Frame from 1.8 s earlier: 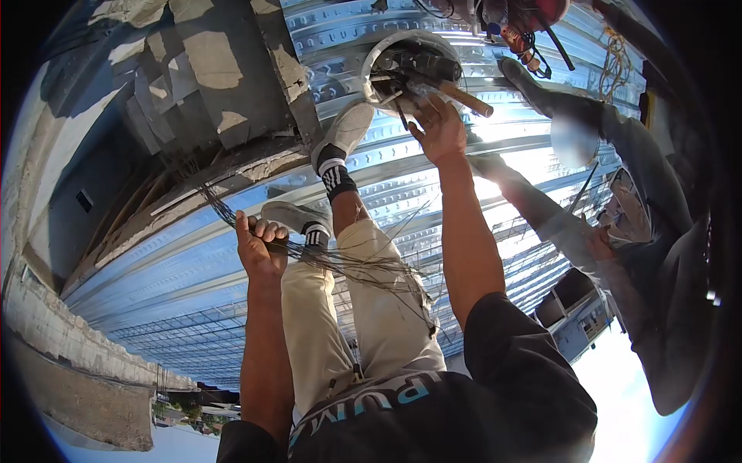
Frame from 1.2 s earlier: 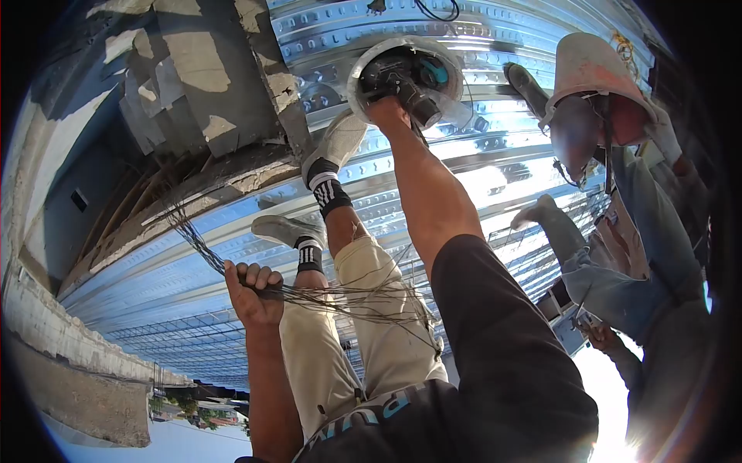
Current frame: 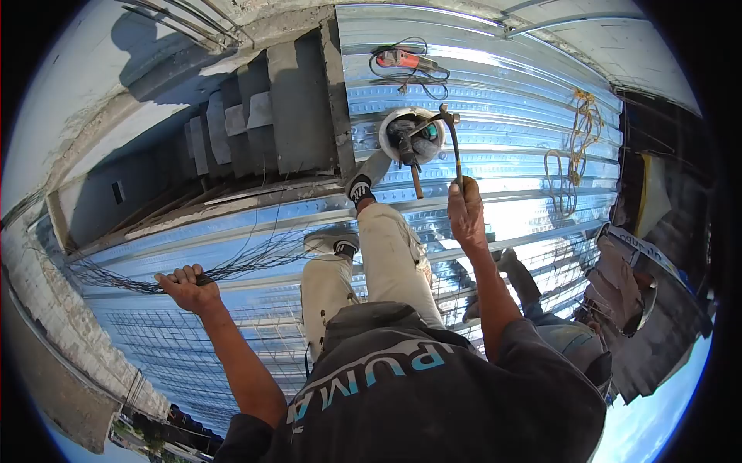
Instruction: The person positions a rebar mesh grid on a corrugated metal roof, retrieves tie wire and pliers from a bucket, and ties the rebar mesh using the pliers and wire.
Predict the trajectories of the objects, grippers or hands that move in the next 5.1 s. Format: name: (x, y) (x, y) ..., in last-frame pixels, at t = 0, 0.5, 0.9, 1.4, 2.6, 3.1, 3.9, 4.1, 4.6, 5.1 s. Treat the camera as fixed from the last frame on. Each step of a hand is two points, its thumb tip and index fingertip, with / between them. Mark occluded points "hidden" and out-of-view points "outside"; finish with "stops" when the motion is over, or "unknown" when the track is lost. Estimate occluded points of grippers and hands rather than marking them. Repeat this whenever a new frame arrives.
bundle of thin tie wires: (199, 279) (191, 388) (233, 395) (231, 418) (173, 436) (179, 445) outside outside outside outside
long-handled metal pliers: (457, 156) (479, 239) (292, 298) (182, 392) (170, 432) (173, 441) (176, 444) (168, 440) (160, 438) (184, 428)
left hand: (158, 275)/(177, 283) (188, 375)/(206, 385) (237, 392)/(247, 396) (236, 424)/(247, 415) (172, 439)/(180, 435) (177, 446)/(183, 444) outside outside outside outside/(248, 462)
right hand: (453, 187)/(454, 189) (480, 225)/(475, 215) (231, 271)/(241, 252) (187, 398)/(185, 386) (172, 435)/(173, 432) (174, 442)/(176, 442) (179, 446)/(179, 445) (169, 442)/(169, 441) (157, 440)/(157, 440) (182, 429)/(179, 427)

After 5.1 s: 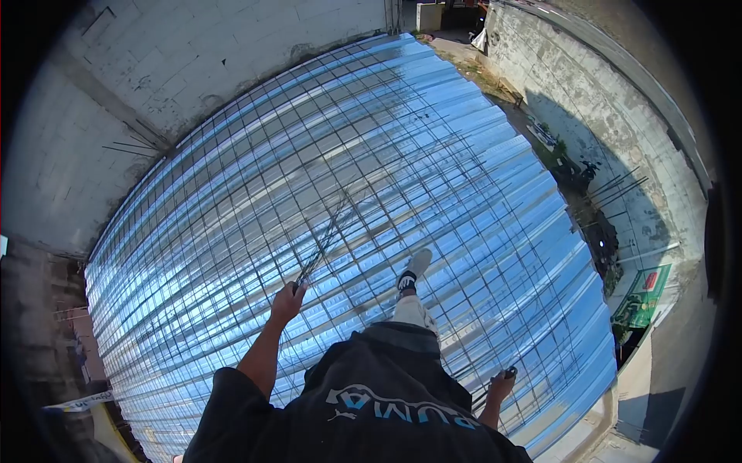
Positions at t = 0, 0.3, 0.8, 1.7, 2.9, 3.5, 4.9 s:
bundle of thin tie wires: (303, 278) (319, 251) (323, 186) (376, 88) (455, 112) (397, 156) (370, 165)
long-handled metal pliers: (493, 387) (491, 321) (505, 208) (423, 164) (419, 94) (366, 65) (378, 95)
left hand: (304, 285)/(297, 293) (330, 234)/(320, 245) (345, 146)/(335, 157) (398, 60)/(389, 61) (477, 97)/(476, 97) (413, 134)/(411, 135) (432, 147)/(427, 148)
right hand: (504, 371)/(510, 368) (486, 316)/(488, 317) (502, 191)/(502, 196) (433, 161)/(431, 163) (424, 104)/(423, 104) (369, 71)/(366, 70) (383, 99)/(381, 100)

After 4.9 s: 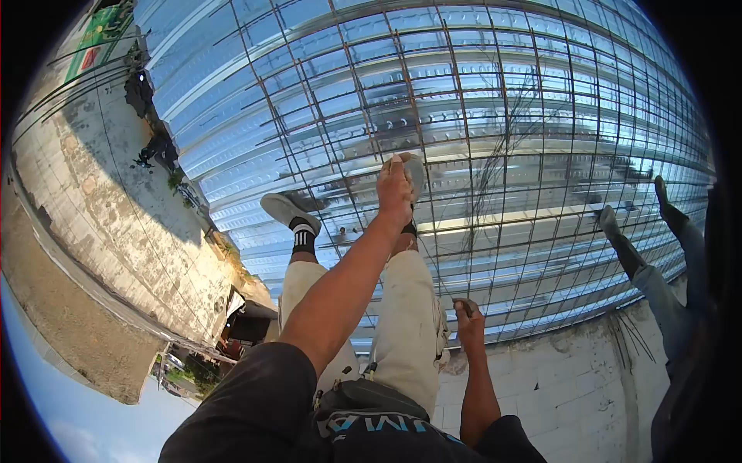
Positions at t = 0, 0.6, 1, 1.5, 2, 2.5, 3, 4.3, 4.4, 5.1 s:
long-handled metal pliers: (464, 313) (336, 220) (330, 198) (315, 171) (329, 162) (337, 159) (321, 157) (318, 167) (318, 167) (310, 172)
single strand of tie wire: hidden (321, 213) (292, 177) (290, 175) (296, 171) (294, 167) (273, 159) (290, 150) (291, 149) (280, 153)
left hand: (397, 158)/(406, 159) (312, 202)/(320, 201) (271, 183)/(274, 183) (285, 173)/(286, 169) (293, 170)/(295, 175) (291, 169)/(299, 166) (270, 160)/(275, 158) (289, 149)/(288, 143) (291, 148)/(285, 142) (278, 152)/(276, 151)
right hand: (459, 302)/(458, 301) (326, 215)/(330, 210) (321, 185)/(327, 185) (304, 162)/(309, 161) (323, 164)/(326, 161) (330, 162)/(336, 158) (315, 160)/(319, 154) (302, 164)/(303, 162) stops

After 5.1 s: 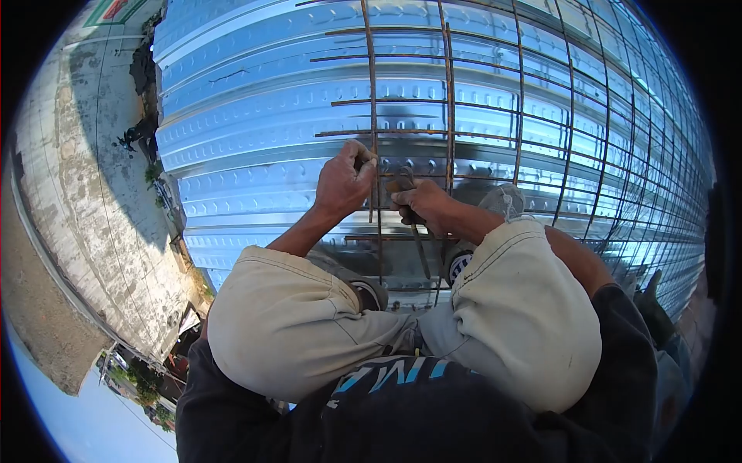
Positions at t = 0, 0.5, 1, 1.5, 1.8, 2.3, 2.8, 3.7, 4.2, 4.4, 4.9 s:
long-handled metal pliers: (412, 216) (410, 216) (414, 212) (417, 214) (411, 208) (383, 184) (388, 187) (378, 157) (401, 183) (429, 183) (516, 190)
single strand of tie wire: (376, 164) (363, 204) (362, 178) (363, 174) (368, 167) hidden hidden (368, 161) (375, 181) stops
left hand: (372, 162)/(365, 158) (349, 205)/(341, 205) (350, 179)/(343, 179) (352, 160)/(347, 160) (366, 155)/(361, 156) (362, 163)/(353, 162) (370, 182)/(367, 182) (374, 185)/(360, 156) (374, 182)/(373, 175) (376, 184)/(370, 169) (379, 194)/(363, 182)
right hand: (394, 197)/(392, 194) (392, 199)/(392, 199) (389, 191)/(391, 190) (388, 190)/(389, 192) (379, 181)/(392, 194) (382, 189)/(391, 178) (387, 192)/(393, 195) (382, 157)/(381, 146) (401, 193)/(407, 192) (408, 186)/(422, 191) (505, 178)/(511, 171)

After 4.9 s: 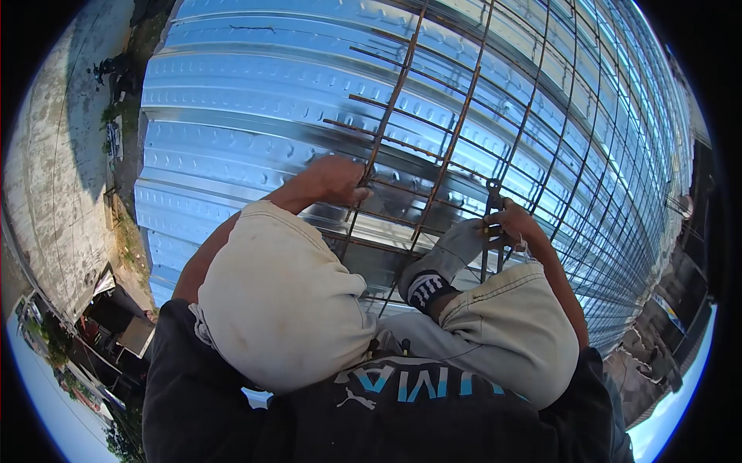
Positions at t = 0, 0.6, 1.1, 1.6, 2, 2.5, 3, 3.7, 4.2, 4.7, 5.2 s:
long-handled metal pliers: (493, 226) (417, 205) (407, 194) (407, 205) (411, 210) (410, 206) (411, 197) (414, 206) (409, 203) (406, 216) (406, 215)
left hand: (369, 197)/(353, 181) (369, 188)/(357, 175) (367, 191)/(360, 173) (366, 190)/(359, 174) (369, 191)/(359, 174) (369, 194)/(359, 177) (362, 190)/(361, 176) (303, 43)/(295, 27) (314, 36)/(310, 21) (306, 36)/(300, 27) (339, 169)/(329, 176)
right hand: (487, 214)/(491, 208) (432, 227)/(429, 209) (425, 214)/(413, 203) (414, 208)/(431, 227) (412, 230)/(420, 228) (418, 219)/(419, 237) (429, 213)/(436, 194) (424, 207)/(432, 220) (425, 207)/(431, 215) (406, 240)/(411, 246) (419, 224)/(421, 236)

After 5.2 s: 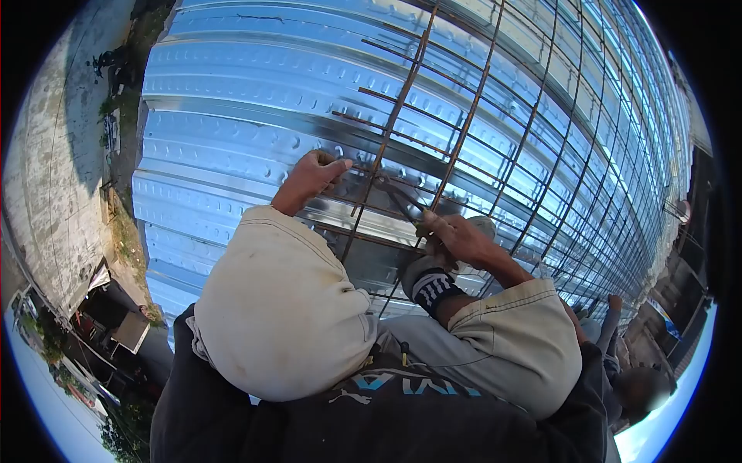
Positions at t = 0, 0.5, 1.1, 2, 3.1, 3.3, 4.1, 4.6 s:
long-handled metal pliers: (415, 211) (411, 215) (411, 214) (417, 208) (411, 142) (418, 171) (421, 207) (421, 209)
left hand: (347, 162)/(336, 169) (362, 179)/(354, 169) (366, 181)/(372, 169) (368, 175)/(374, 169) (367, 178)/(373, 170) (367, 179)/(374, 171) (371, 179)/(373, 169) (373, 176)/(374, 169)
right hand: (429, 220)/(429, 232) (422, 225)/(420, 227) (416, 237)/(406, 229) (433, 204)/(422, 228) (431, 143)/(432, 120) (435, 180)/(453, 175) (438, 199)/(434, 229) (424, 226)/(428, 234)

